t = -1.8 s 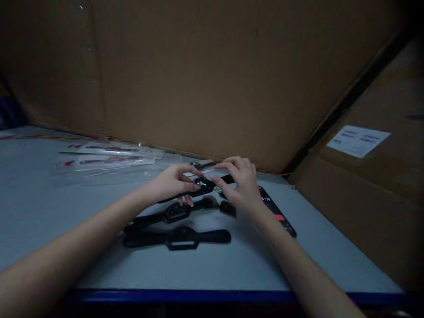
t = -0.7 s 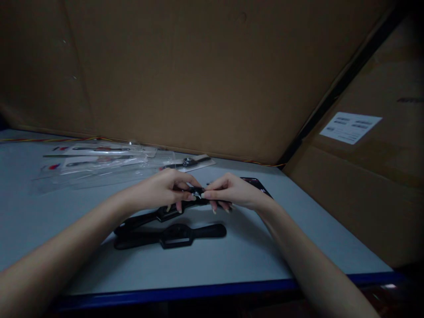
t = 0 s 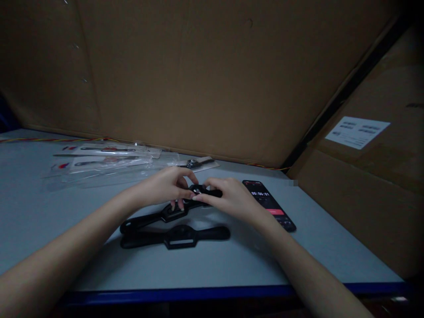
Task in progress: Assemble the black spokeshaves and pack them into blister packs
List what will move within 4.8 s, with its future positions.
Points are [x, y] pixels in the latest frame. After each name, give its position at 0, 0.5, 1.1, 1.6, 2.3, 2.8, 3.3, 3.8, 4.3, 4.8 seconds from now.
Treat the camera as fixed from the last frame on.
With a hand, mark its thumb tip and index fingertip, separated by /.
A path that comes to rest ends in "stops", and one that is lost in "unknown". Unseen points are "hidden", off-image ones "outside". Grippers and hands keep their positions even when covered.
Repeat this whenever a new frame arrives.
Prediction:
black spokeshave: [197, 192] [195, 187] [197, 180] [204, 177] [200, 172] [190, 193] [184, 183] [183, 177] [187, 181] [195, 183]
clear plastic blister shell: hidden hidden hidden [131, 170] [161, 149] [169, 186] [176, 183] [179, 176] [186, 183] [189, 190]
left hand: [198, 196]/[200, 188] [194, 195]/[198, 180] [188, 181]/[198, 172] [162, 175]/[169, 152] [149, 174]/[144, 165] [149, 215]/[169, 192] [173, 193]/[179, 184] [177, 188]/[176, 186] [178, 185]/[185, 182] [186, 181]/[195, 173]
right hand: [197, 198]/[205, 196] [197, 186]/[200, 187] [202, 189]/[204, 168] [215, 185]/[207, 168] [210, 181]/[208, 168] [200, 196]/[199, 177] [195, 188]/[198, 164] [216, 167]/[234, 144] [208, 182]/[196, 175] [214, 181]/[203, 178]

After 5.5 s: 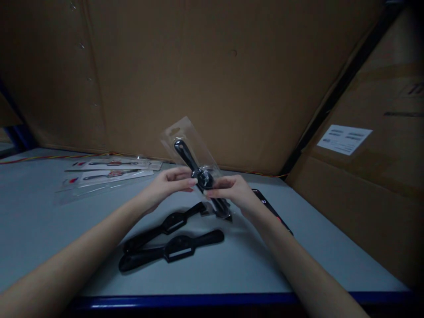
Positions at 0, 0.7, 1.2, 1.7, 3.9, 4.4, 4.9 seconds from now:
black spokeshave: [203, 178] [198, 183] [175, 169] [201, 189] [212, 186] [212, 186] [218, 182]
clear plastic blister shell: [199, 171] [194, 178] [171, 165] [198, 193] [207, 195] [208, 195] [215, 184]
left hand: [198, 187]/[200, 177] [194, 179]/[190, 184] [173, 165]/[171, 165] [193, 193]/[202, 189] unknown
right hand: [205, 196]/[208, 193] [203, 198]/[202, 197] [215, 184]/[218, 178] [216, 171]/[198, 184] [216, 180]/[216, 178] [217, 179]/[217, 177] [222, 175]/[224, 172]

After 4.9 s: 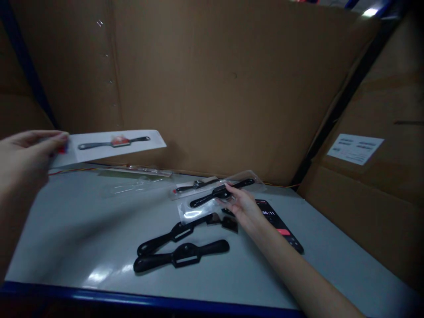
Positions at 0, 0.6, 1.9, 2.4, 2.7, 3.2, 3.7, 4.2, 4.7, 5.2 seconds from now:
black spokeshave: [223, 192] [241, 180] [245, 184] [244, 181] [244, 180] [247, 179] [247, 177] [244, 177] stops
clear plastic blister shell: [220, 194] [241, 180] [245, 184] [243, 182] [244, 181] [249, 181] [249, 179] [247, 178] stops
yellow and white backing card: hidden [161, 172] [187, 173] [179, 163] [176, 172] [162, 168] [164, 169] [165, 171] [166, 171] [170, 172]
right hand: [227, 185]/[228, 183] [247, 178]/[253, 178] [249, 180]/[252, 179] [250, 180]/[253, 178] [251, 179]/[254, 178] [254, 176]/[259, 177] [253, 175]/[261, 176] [251, 174]/[257, 174] [251, 174]/[257, 172] [248, 174]/[253, 171]

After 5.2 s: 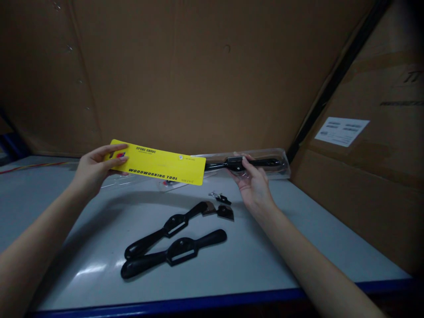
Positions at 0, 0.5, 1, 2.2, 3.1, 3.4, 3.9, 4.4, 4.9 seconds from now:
clear plastic blister shell: [240, 165] [240, 165] [240, 164] [247, 164] [239, 164] [226, 165] [213, 168] [182, 165] [177, 168]
yellow and white backing card: [157, 163] [146, 158] [145, 160] [154, 160] [195, 165] [211, 167] [200, 170] [179, 165] [173, 168]
left hand: [129, 160]/[127, 147] [120, 155]/[117, 141] [117, 154]/[113, 140] [125, 158]/[123, 146] [161, 164]/[163, 152] [177, 173]/[170, 151] [169, 175]/[169, 167] [153, 166]/[149, 162] [150, 164]/[145, 159]
right hand: [245, 161]/[249, 158] [246, 160]/[249, 157] [245, 160]/[249, 155] [250, 159]/[255, 156] [243, 159]/[242, 159] [231, 165]/[234, 158] [232, 163]/[228, 157] [229, 161]/[218, 164] [213, 176]/[212, 177]

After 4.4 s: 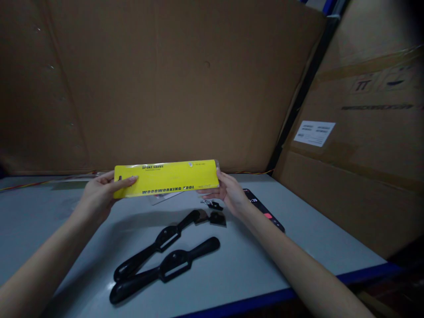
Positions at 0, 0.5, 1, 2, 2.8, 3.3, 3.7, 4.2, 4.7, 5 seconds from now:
clear plastic blister shell: [171, 178] [165, 181] [166, 183] [173, 177] [187, 194] stops
yellow and white backing card: [168, 178] [162, 181] [165, 183] [171, 176] [186, 195] stops
black spokeshave: [168, 238] [168, 238] [168, 238] [168, 238] [168, 238] [168, 238] [168, 238] [166, 235] [159, 210] [160, 210]
left hand: [141, 180]/[137, 176] [138, 179]/[133, 174] [143, 183]/[133, 178] [134, 179]/[136, 171] [157, 207]/[166, 207] [159, 206]/[168, 204] [155, 211]/[158, 211] [166, 236]/[161, 233] [161, 209]/[157, 211] [165, 204]/[162, 215]
right hand: [216, 170]/[206, 173] [202, 185]/[201, 186] [202, 186]/[201, 183] [213, 181]/[211, 176] [215, 192]/[222, 176] [213, 196]/[210, 175] [212, 200]/[212, 196] [204, 230]/[200, 212] [201, 230]/[199, 211] [195, 217]/[195, 205]

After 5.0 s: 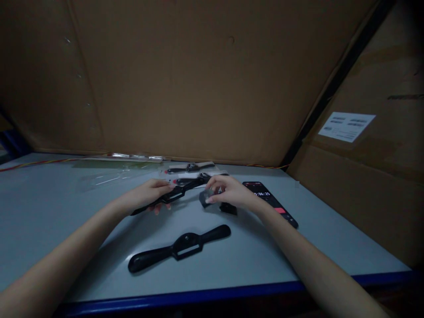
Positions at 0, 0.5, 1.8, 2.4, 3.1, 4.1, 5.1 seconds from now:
black spokeshave: [172, 193] [191, 201] [189, 209] [188, 201] [183, 195] [190, 203] [191, 207]
flat steel blade: [207, 197] [197, 191] [191, 203] [189, 199] [183, 192] [190, 201] hidden
black cap iron: [226, 196] [226, 196] [226, 196] [226, 196] [228, 193] [218, 181] [193, 201]
left hand: [179, 187]/[174, 197] [204, 196]/[198, 207] [197, 211]/[197, 212] [193, 201]/[193, 207] [187, 194]/[189, 197] [195, 192]/[195, 204] [190, 207]/[197, 208]
right hand: [208, 202]/[207, 191] [200, 192]/[202, 192] [196, 206]/[198, 202] [223, 183]/[223, 179] [222, 195]/[223, 189] [217, 180]/[217, 183] [195, 205]/[192, 197]

